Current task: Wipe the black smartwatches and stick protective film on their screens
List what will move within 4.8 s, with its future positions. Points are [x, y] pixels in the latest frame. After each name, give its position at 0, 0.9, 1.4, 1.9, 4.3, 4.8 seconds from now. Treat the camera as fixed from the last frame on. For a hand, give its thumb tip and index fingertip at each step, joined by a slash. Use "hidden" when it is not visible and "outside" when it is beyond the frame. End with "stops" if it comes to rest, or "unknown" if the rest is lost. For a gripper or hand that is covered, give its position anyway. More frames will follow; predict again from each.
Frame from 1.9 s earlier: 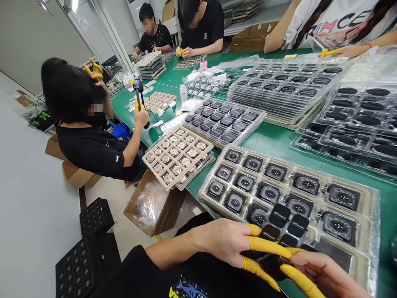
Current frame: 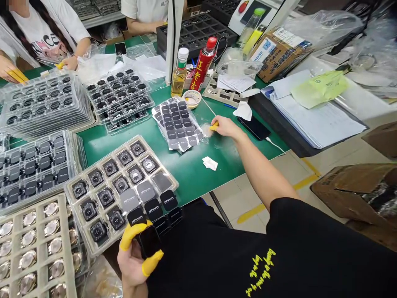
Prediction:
black smartwatch: [150, 242] [151, 226] [153, 234] [153, 230] [149, 221] [148, 218]
clear sheet of black screen films: [152, 207] [153, 197] [152, 197] [154, 195] [141, 200] [140, 199]
small white wipe: [210, 163] [191, 199] [148, 227] [146, 216] hidden hidden
left hand: [158, 249]/[142, 230] [162, 243]/[145, 213] [162, 252]/[151, 221] [165, 246]/[148, 209] [160, 242]/[147, 200] [158, 235]/[147, 200]
right hand: [205, 125]/[208, 122] [183, 206]/[182, 201] [149, 234]/[144, 237] [151, 218]/[140, 225] unknown

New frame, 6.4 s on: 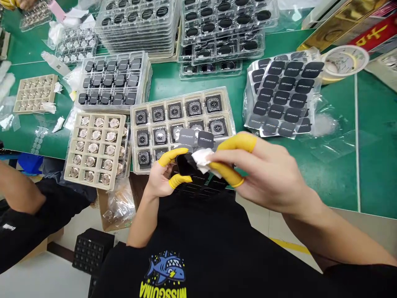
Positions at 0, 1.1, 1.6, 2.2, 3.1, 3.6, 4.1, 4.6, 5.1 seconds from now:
black smartwatch: [185, 165] [186, 165] [183, 163] [185, 171] [177, 189] [184, 195] [187, 198] [189, 194] [188, 201]
clear sheet of black screen films: [198, 145] [205, 159] [198, 174] [197, 181] [196, 177] [201, 170] [210, 170] [205, 173] [204, 177]
small white wipe: [203, 160] [226, 162] [191, 148] [179, 161] [293, 134] [290, 158] stops
left hand: [189, 185]/[185, 152] [187, 184]/[185, 152] [185, 183]/[180, 150] [186, 187]/[184, 155] [178, 208]/[176, 177] [186, 210]/[181, 181] [186, 218]/[184, 184] [193, 215]/[187, 180] [191, 222]/[185, 185]
right hand: [212, 161]/[204, 161] [237, 163]/[227, 158] [207, 147]/[195, 152] [199, 155]/[187, 161] [295, 138]/[294, 136] [296, 160]/[320, 145] [227, 175]/[231, 154] [223, 181]/[247, 158] [201, 182]/[212, 152]

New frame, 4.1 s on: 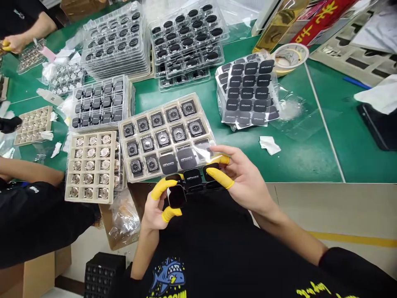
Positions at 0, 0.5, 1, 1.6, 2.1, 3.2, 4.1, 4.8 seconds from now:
black smartwatch: [177, 196] [178, 192] [179, 199] [177, 195] [176, 191] [175, 190] [172, 182] [175, 185]
clear sheet of black screen films: [192, 167] [189, 171] [189, 174] [187, 175] [188, 179] [184, 180] [191, 183] [190, 192]
left hand: [178, 215]/[173, 184] [183, 211]/[175, 180] [184, 218]/[175, 185] [183, 219]/[173, 181] [178, 209]/[170, 179] [179, 207]/[172, 178] [177, 199]/[172, 169] [179, 203]/[175, 170]
right hand: [206, 168]/[207, 150] [203, 174]/[209, 150] [186, 179]/[191, 151] [188, 177]/[186, 166] [189, 177]/[190, 164] [193, 168]/[189, 173] [198, 189]/[203, 191] [171, 182]/[179, 187]

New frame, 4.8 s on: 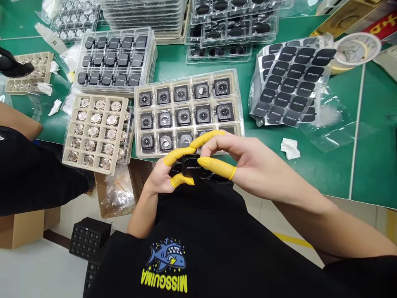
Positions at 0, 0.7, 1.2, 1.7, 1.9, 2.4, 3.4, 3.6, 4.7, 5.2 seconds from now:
black smartwatch: [191, 166] [192, 167] [191, 166] [191, 166] [190, 164] [195, 168] [228, 135] stops
black smartwatch: [224, 112] [224, 112] [224, 112] [224, 112] [224, 112] [224, 112] [224, 112] [224, 112] hidden [199, 156]
clear sheet of black screen films: [208, 176] [210, 177] [211, 176] [211, 177] [209, 177] [206, 175] [202, 173] [203, 174] [187, 165] [185, 160]
black screen film with white logo: [194, 167] [193, 167] [193, 166] [192, 166] [190, 164] [195, 168] [228, 135] stops
left hand: [193, 185]/[193, 151] [193, 188]/[192, 151] [190, 185]/[192, 151] [189, 185]/[190, 151] [190, 183]/[190, 150] [193, 183]/[194, 154] [184, 167]/[183, 150] [182, 167]/[181, 154] [181, 170]/[189, 165] [206, 176]/[188, 154]
right hand: [196, 161]/[204, 167] [198, 161]/[203, 165] [197, 161]/[203, 166] [199, 162]/[202, 165] [204, 157]/[202, 141] [188, 158]/[194, 159] [226, 127]/[226, 132] [227, 129]/[224, 136] unknown

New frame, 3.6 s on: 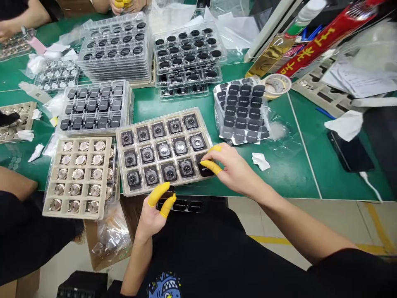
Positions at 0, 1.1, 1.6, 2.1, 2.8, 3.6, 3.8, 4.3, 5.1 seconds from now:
black smartwatch: [197, 142] hidden [185, 185] [180, 191] [187, 202] [181, 199] [184, 198] [182, 196] [191, 200]
clear sheet of black screen films: [191, 204] [177, 195] [173, 190] [182, 200] [177, 194] [189, 191] [191, 188] [189, 187] [183, 190]
small white wipe: [261, 161] [261, 161] [261, 161] [261, 161] [261, 161] [261, 161] [261, 161] [261, 161] [193, 213]
left hand: [171, 200]/[168, 186] [172, 200]/[179, 194] [196, 204]/[175, 185] [183, 203]/[178, 190] [200, 219]/[184, 188] [186, 205]/[179, 185] [188, 204]/[180, 185] [185, 202]/[178, 184] [193, 216]/[192, 190]

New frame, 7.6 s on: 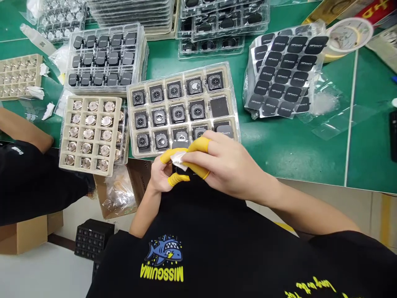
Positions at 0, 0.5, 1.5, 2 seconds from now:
clear sheet of black screen films: hidden [197, 169] [195, 169] [179, 150]
small white wipe: [179, 161] [211, 146] [210, 151] [176, 165]
left hand: [188, 185]/[184, 153] [181, 187]/[180, 154] [177, 188]/[177, 155] [188, 191]/[184, 158]
right hand: [190, 157]/[182, 161] [220, 152]/[209, 150] [217, 153]/[207, 156] [188, 165]/[180, 166]

